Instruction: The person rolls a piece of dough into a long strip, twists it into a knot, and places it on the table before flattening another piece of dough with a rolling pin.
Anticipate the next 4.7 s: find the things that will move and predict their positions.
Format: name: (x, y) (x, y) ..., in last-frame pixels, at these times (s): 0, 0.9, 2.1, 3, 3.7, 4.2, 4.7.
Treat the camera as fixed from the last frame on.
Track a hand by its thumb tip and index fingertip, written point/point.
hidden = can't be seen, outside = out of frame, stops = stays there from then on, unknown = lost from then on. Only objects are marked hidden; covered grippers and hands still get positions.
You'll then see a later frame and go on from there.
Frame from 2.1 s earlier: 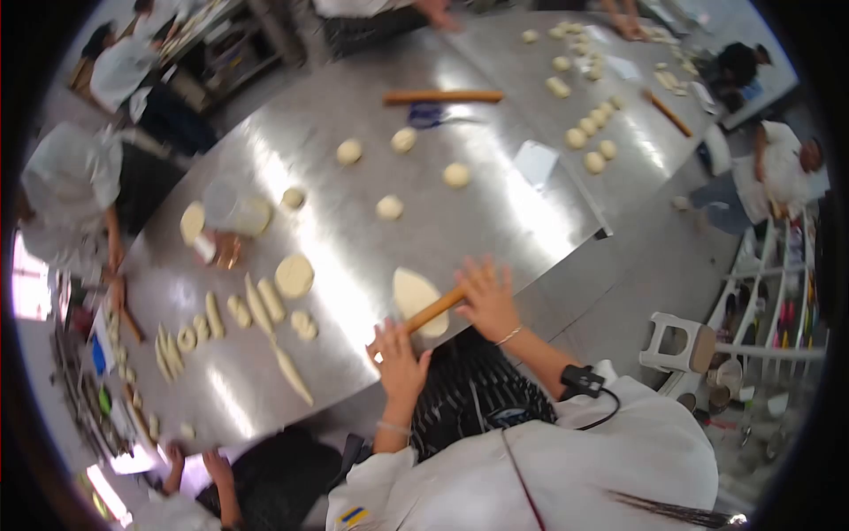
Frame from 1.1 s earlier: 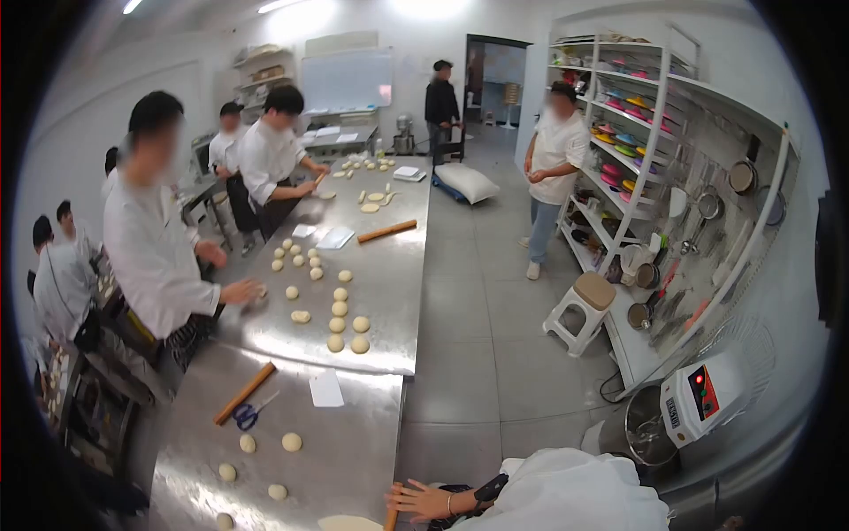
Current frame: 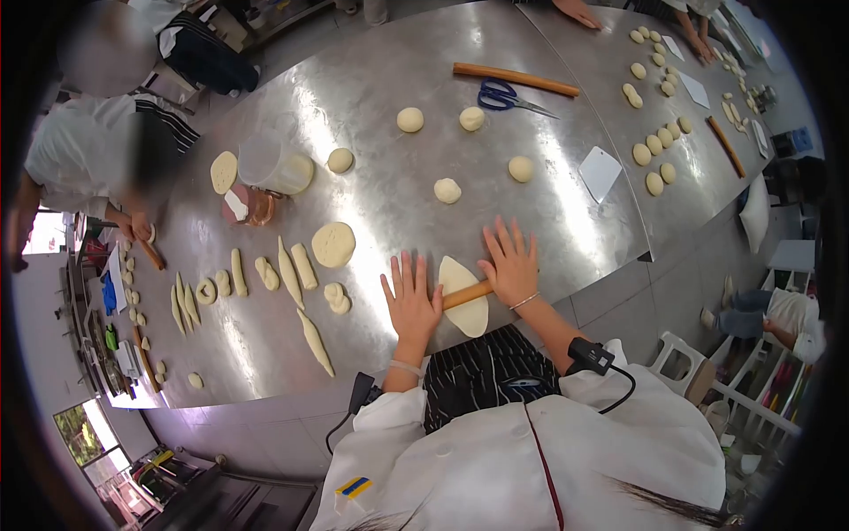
wooden rolling pin: (464, 295) (447, 256) (471, 304) (483, 332) (469, 296) (454, 260) (463, 280)
left hand: (439, 286)/(419, 257) (402, 211)/(400, 192) (439, 296)/(412, 270) (471, 364)/(451, 342) (446, 292)/(419, 267) (415, 224)/(388, 198) (430, 257)/(392, 233)
right hand: (482, 263)/(488, 229) (478, 175)/(477, 144) (496, 269)/(510, 236) (510, 338)/(518, 309) (485, 273)/(491, 240) (475, 198)/(473, 177) (483, 235)/(498, 201)

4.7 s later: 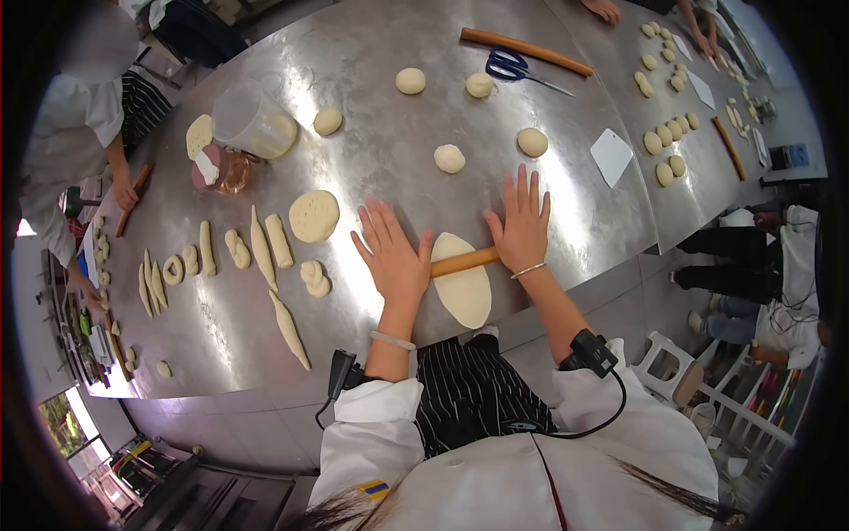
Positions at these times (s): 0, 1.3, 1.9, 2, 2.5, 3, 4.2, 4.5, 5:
wooden rolling pin: (464, 262) (474, 303) (460, 259) (458, 252) (445, 226) (467, 277) (481, 322) (482, 323) (470, 291)
left hand: (427, 232)/(383, 202) (463, 332)/(427, 310) (434, 256)/(399, 225) (429, 245)/(396, 213) (413, 198)/(383, 164) (463, 312)/(422, 276) (479, 360)/(448, 330) (477, 367)/(448, 344) (459, 307)/(421, 277)
right hand: (489, 211)/(508, 173) (506, 311)/(518, 272) (478, 231)/(485, 192) (474, 218)/(479, 180) (462, 171)/(473, 130) (495, 285)/(505, 246) (508, 337)/(523, 301) (512, 345)/(525, 309) (492, 280)/(500, 241)

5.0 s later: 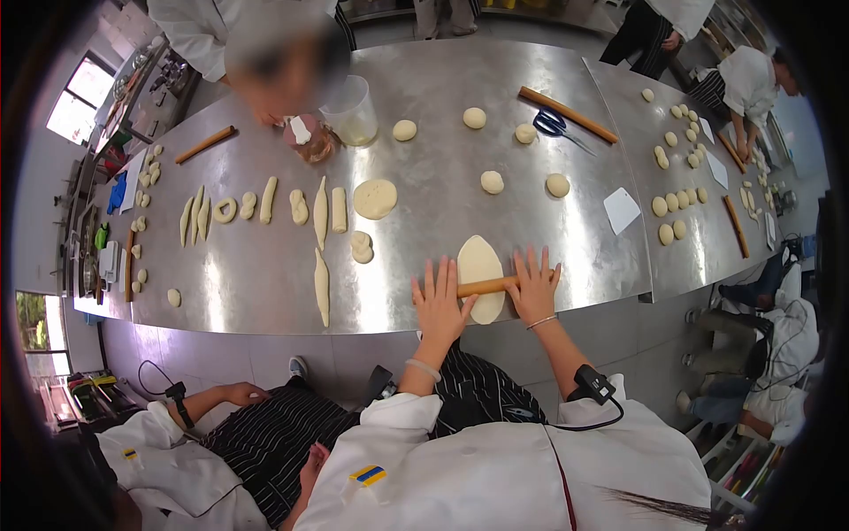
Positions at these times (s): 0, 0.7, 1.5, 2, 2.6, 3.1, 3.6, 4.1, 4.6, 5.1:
wooden rolling pin: (487, 287) (474, 215) (462, 221) (489, 207) (506, 264) (520, 288) (530, 296) (540, 320) (579, 236) (565, 213)
left hand: (475, 296)/(451, 263) (451, 209)/(435, 182) (438, 197)/(428, 178) (438, 206)/(426, 189) (469, 301)/(446, 270) (464, 344)/(453, 316) (451, 331)/(450, 307) (462, 354)/(464, 344) (472, 300)/(472, 283) (478, 332)/(489, 316)
right hand: (506, 285)/(519, 253) (491, 198)/(493, 167) (494, 183)/(483, 161) (500, 199)/(492, 178) (503, 311)/(508, 268) (535, 319)/(522, 299) (526, 310)/(512, 290) (524, 320)/(519, 310) (569, 267)/(569, 250) (548, 277)/(551, 261)

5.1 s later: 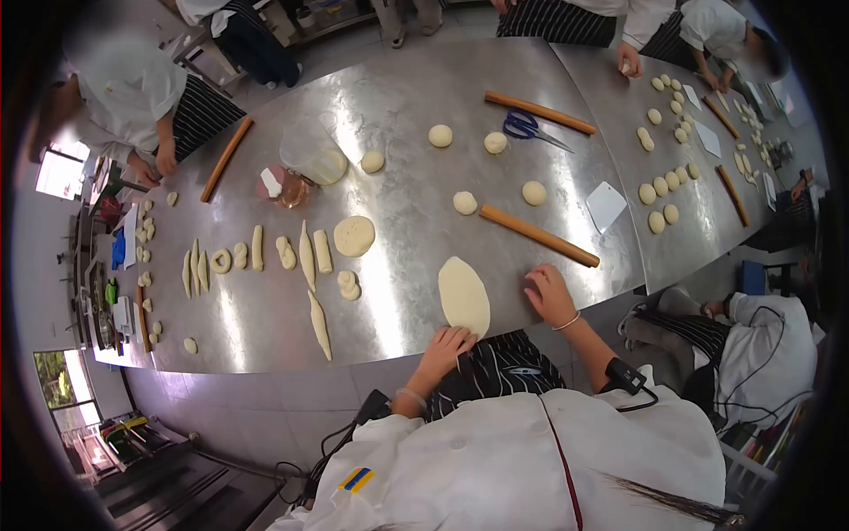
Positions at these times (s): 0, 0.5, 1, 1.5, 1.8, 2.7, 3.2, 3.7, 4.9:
flat oval piece of dough: (464, 297) (463, 297) (463, 295) (461, 292) (461, 289) (458, 279) (456, 242) (448, 211) (437, 259)
left hand: (467, 352)/(475, 336) (469, 347)/(472, 336) (470, 344)/(471, 335) (464, 331)/(465, 322) (459, 324)/(460, 316) (450, 305)/(450, 298) (441, 250)/(445, 243) (437, 240)/(441, 238) (426, 270)/(431, 263)
right hand: (530, 291)/(531, 276) (491, 342)/(488, 325) (482, 344)/(478, 333) (475, 328)/(473, 321) (472, 333)/(467, 315) (467, 277)/(466, 280) (451, 214)/(450, 217) (448, 186)/(446, 191) (426, 224)/(426, 227)

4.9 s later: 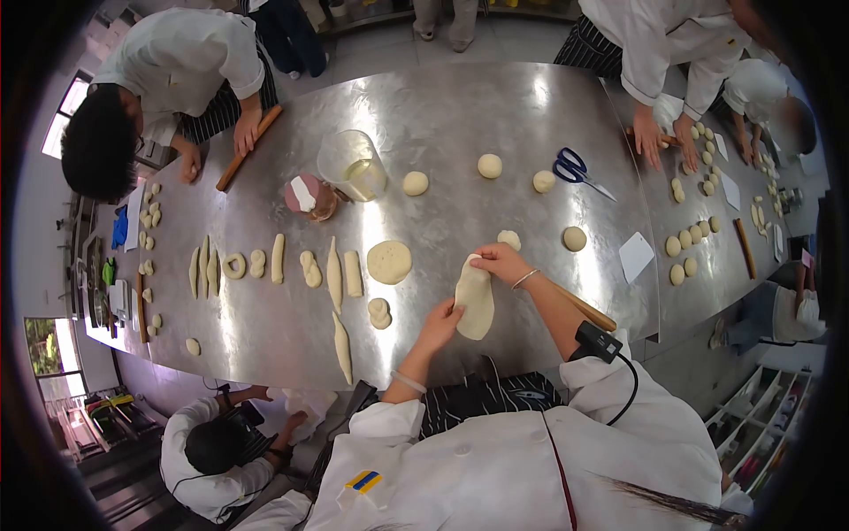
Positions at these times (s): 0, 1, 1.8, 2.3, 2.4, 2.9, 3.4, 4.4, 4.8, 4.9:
left hand: (462, 307)/(466, 298) (454, 294)/(456, 265) unknown
right hand: (470, 262)/(467, 263) (463, 227)/(461, 218) (470, 291)/(474, 255) (465, 282)/(468, 248) (464, 284)/(466, 250) (476, 302)/(477, 268) (486, 360)/(485, 333) (484, 358)/(480, 335) (489, 358)/(485, 339) (492, 357)/(487, 339)

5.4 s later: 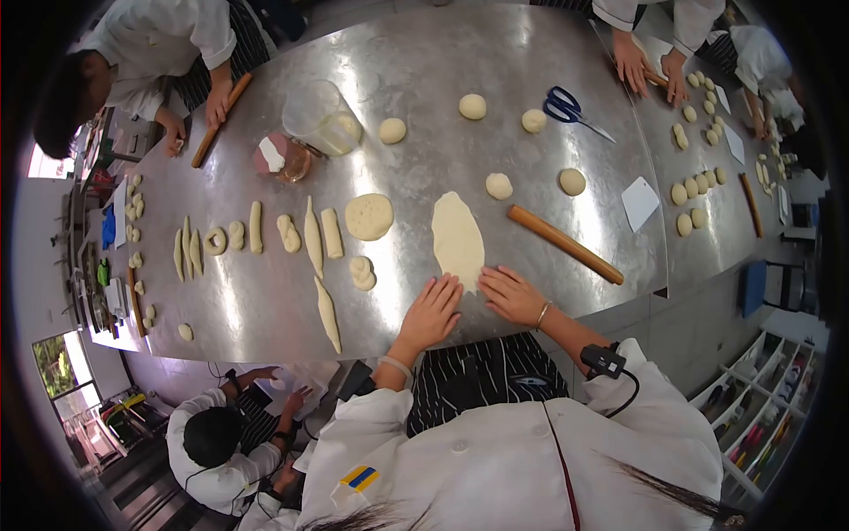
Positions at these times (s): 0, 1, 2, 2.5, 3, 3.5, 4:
flat oval piece of dough: (458, 242) (461, 249) (468, 285) (463, 263) (475, 263) (464, 264) (464, 264)
left hand: (458, 315)/(460, 285) (446, 219)/(444, 202) (421, 287)/(418, 276) (415, 272)/(409, 251) (470, 283)/(458, 244) (465, 315)/(465, 287) (464, 322)/(462, 293)
right hand: (489, 305)/(481, 283) (501, 263)/(502, 241) (499, 292)/(494, 284) (488, 239)/(483, 234) (488, 289)/(500, 245) (481, 313)/(481, 288) (480, 318)/(478, 293)

